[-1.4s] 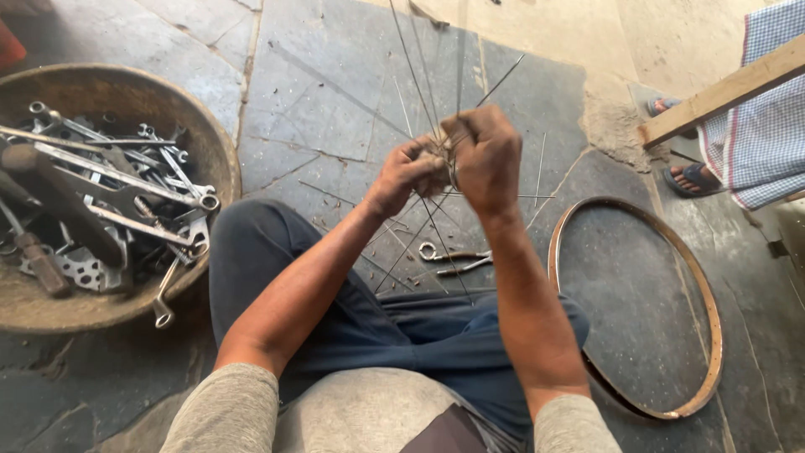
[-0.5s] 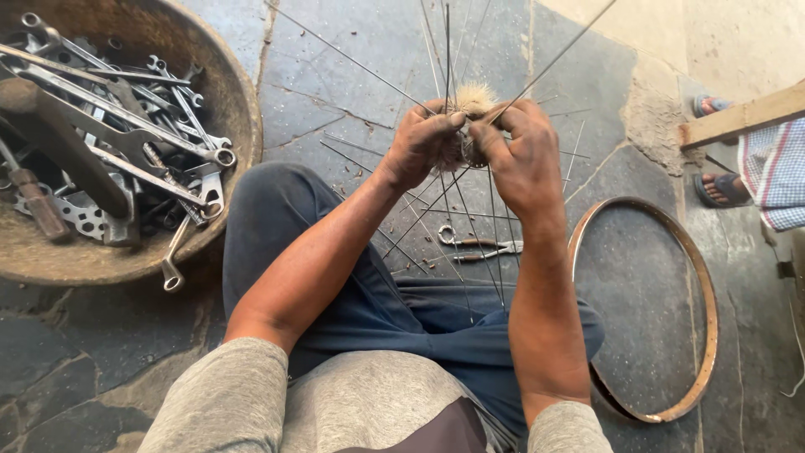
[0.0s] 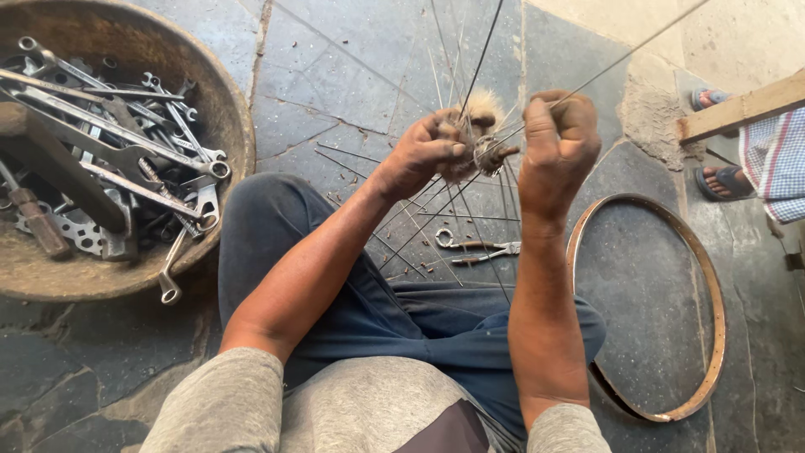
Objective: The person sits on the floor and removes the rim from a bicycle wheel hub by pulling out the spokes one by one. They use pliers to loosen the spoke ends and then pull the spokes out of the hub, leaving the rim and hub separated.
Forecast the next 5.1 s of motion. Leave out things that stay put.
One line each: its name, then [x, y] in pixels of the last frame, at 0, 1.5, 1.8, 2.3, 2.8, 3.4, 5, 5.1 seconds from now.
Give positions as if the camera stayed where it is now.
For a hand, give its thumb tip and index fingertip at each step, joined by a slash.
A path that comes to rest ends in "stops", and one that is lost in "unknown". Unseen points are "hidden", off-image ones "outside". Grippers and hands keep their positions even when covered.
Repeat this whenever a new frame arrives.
metal bicycle wheel hub with furry duster: [484, 154] [458, 94] [423, 67] [434, 84] [443, 120] [421, 133] [441, 145] [435, 145]
left hand: [461, 150]/[482, 119] [433, 103]/[441, 66] [394, 75]/[404, 38] [395, 87]/[425, 54] [404, 103]/[435, 90] [383, 90]/[420, 92] [424, 114]/[440, 110] [417, 109]/[435, 111]
right hand: [532, 100]/[527, 114] [446, 159]/[453, 163] [407, 238]/[418, 230] [468, 202]/[462, 200] [399, 217]/[395, 222] [454, 208]/[452, 207] unknown

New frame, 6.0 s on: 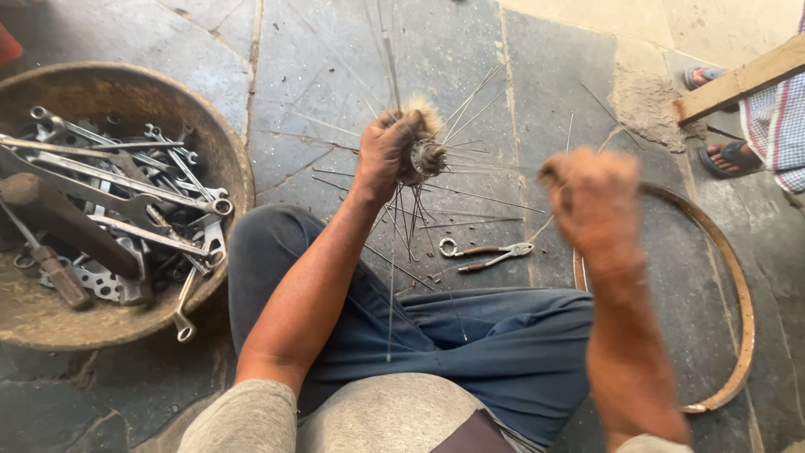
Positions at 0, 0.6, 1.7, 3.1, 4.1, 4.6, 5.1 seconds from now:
metal bicycle wheel hub with furry duster: [426, 157] [436, 155] [432, 171] [444, 184] [441, 171] [447, 176] [449, 181]
thin steel spoke: hidden hidden hidden [585, 148] [537, 193] [509, 189] [496, 186]
left hand: [415, 114]/[422, 119] [426, 121]/[436, 122] [421, 130]/[432, 139] [437, 141]/[448, 147] [432, 140]/[445, 136] [434, 148]/[441, 136] [437, 153]/[441, 149]
right hand: [538, 174]/[547, 177] [464, 128]/[460, 132] [444, 192]/[454, 192] [533, 152]/[514, 153] [474, 172]/[467, 165] [502, 163]/[494, 157] [513, 185]/[514, 172]

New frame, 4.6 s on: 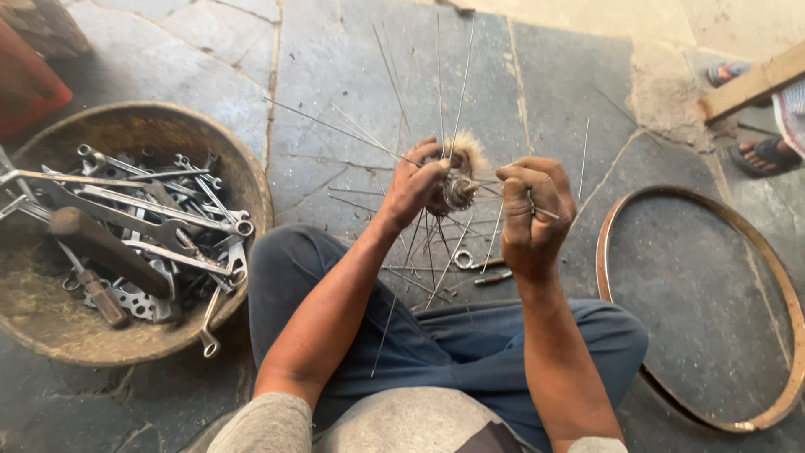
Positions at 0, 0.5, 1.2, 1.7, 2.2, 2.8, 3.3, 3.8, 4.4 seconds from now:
metal bicycle wheel hub with furry duster: [458, 190] [460, 195] [423, 170] [421, 150] [419, 144] [450, 152] [474, 168] [464, 154] [465, 161]
left hand: [443, 163]/[450, 151] [446, 168]/[451, 164] [388, 132]/[413, 135] [375, 125]/[397, 119] [387, 131]/[397, 119] [424, 137]/[434, 136] [451, 160]/[462, 150] [436, 142]/[450, 134] [440, 149]/[454, 138]
right hand: [506, 176]/[499, 171] [519, 197]/[519, 184] [496, 225]/[489, 221] [451, 254]/[459, 241] [546, 227]/[550, 227] [508, 248]/[508, 236] [544, 145]/[553, 172] [481, 182]/[482, 177] [412, 231]/[412, 225]

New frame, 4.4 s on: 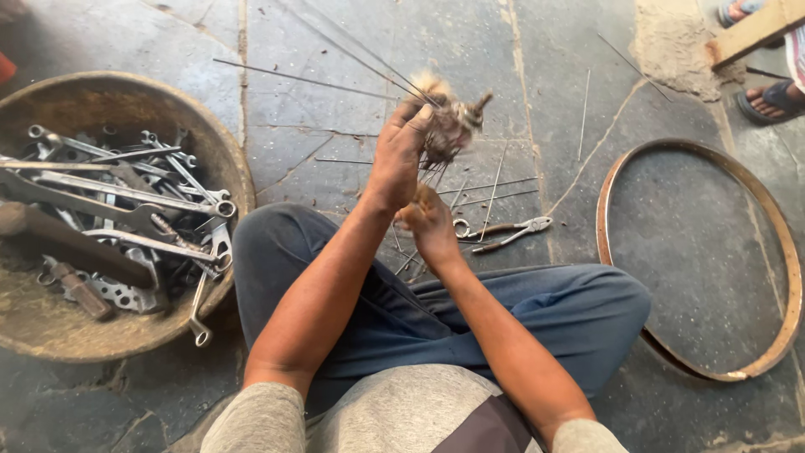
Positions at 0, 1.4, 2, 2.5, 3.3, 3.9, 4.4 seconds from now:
metal bicycle wheel hub with furry duster: [457, 122] [410, 84] [423, 94] [453, 125] [462, 147] [448, 142] [449, 123]
left hand: [429, 110]/[444, 96] [367, 84]/[365, 48] [396, 107]/[389, 57] [423, 122]/[427, 93] [428, 129]/[440, 118] [409, 114]/[424, 118] [414, 106]/[429, 102]
right hand: [403, 201]/[403, 195] [434, 174]/[442, 161] [426, 177]/[419, 178] [453, 172]/[474, 139] [615, 128]/[593, 149] [477, 188]/[502, 153] [583, 130]/[586, 150]

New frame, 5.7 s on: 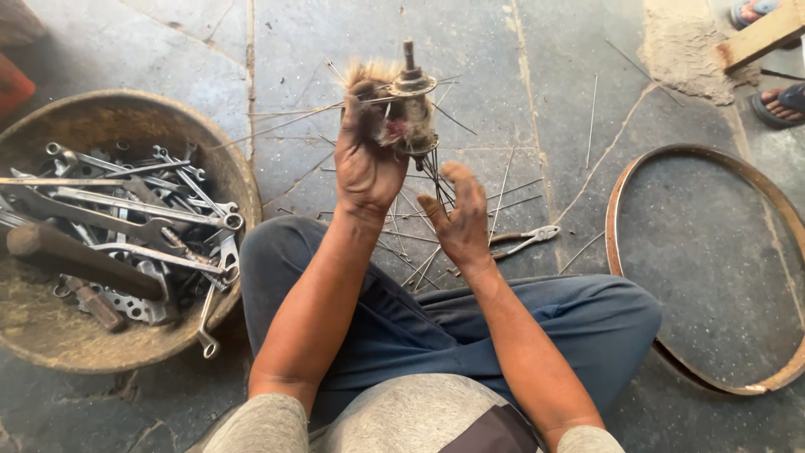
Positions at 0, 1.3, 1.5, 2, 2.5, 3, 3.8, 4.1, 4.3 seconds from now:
metal bicycle wheel hub with furry duster: [413, 111] [440, 85] [480, 73] [467, 162] [462, 158] [455, 166] [440, 180] [431, 183] [428, 188]
bunch of steel spokes: hidden [504, 136] [552, 107] [514, 144] [531, 36] [445, 97] [418, 146] [397, 132] [405, 136]
left hand: [349, 103]/[371, 85] [396, 111]/[430, 102] [453, 143]/[463, 150] [486, 187]/[473, 138] [484, 176]/[465, 147] [475, 182]/[461, 154] [449, 180]/[435, 170] [437, 161]/[424, 150] [436, 169]/[425, 152]
right hand: [421, 195]/[446, 171] [520, 159]/[529, 149] [576, 127]/[586, 122] [566, 115]/[581, 130] [498, 93]/[504, 104] [504, 148]/[511, 126] [463, 194]/[458, 176] [459, 195]/[452, 187] [444, 204]/[442, 195]

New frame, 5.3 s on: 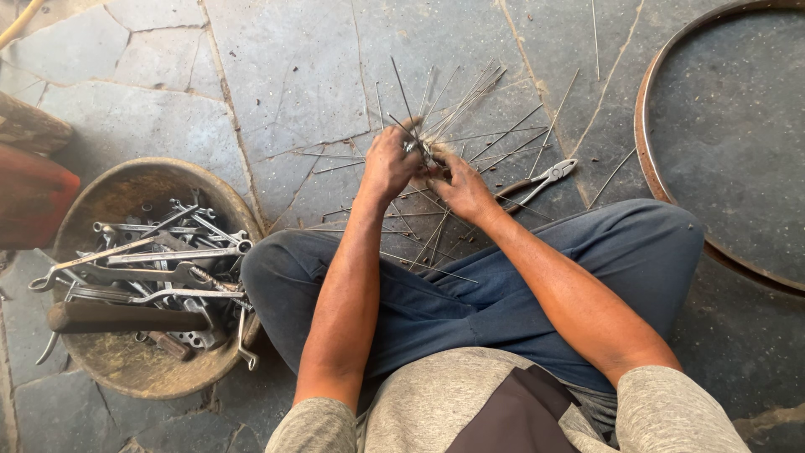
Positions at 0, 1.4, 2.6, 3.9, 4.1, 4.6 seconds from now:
metal bicycle wheel hub with furry duster: [428, 156] [431, 160] [516, 128] [397, 116] [351, 104] [390, 132]
left hand: [415, 152]/[416, 127] [423, 167]/[417, 150] [442, 172]/[442, 170] [408, 128]/[401, 90] [372, 118]/[362, 81] [397, 151]/[410, 108]
right hand: [429, 181]/[435, 152] [442, 156]/[451, 153] [539, 104]/[544, 108] [446, 171]/[454, 167] [487, 194]/[496, 186] [478, 140]/[482, 129]

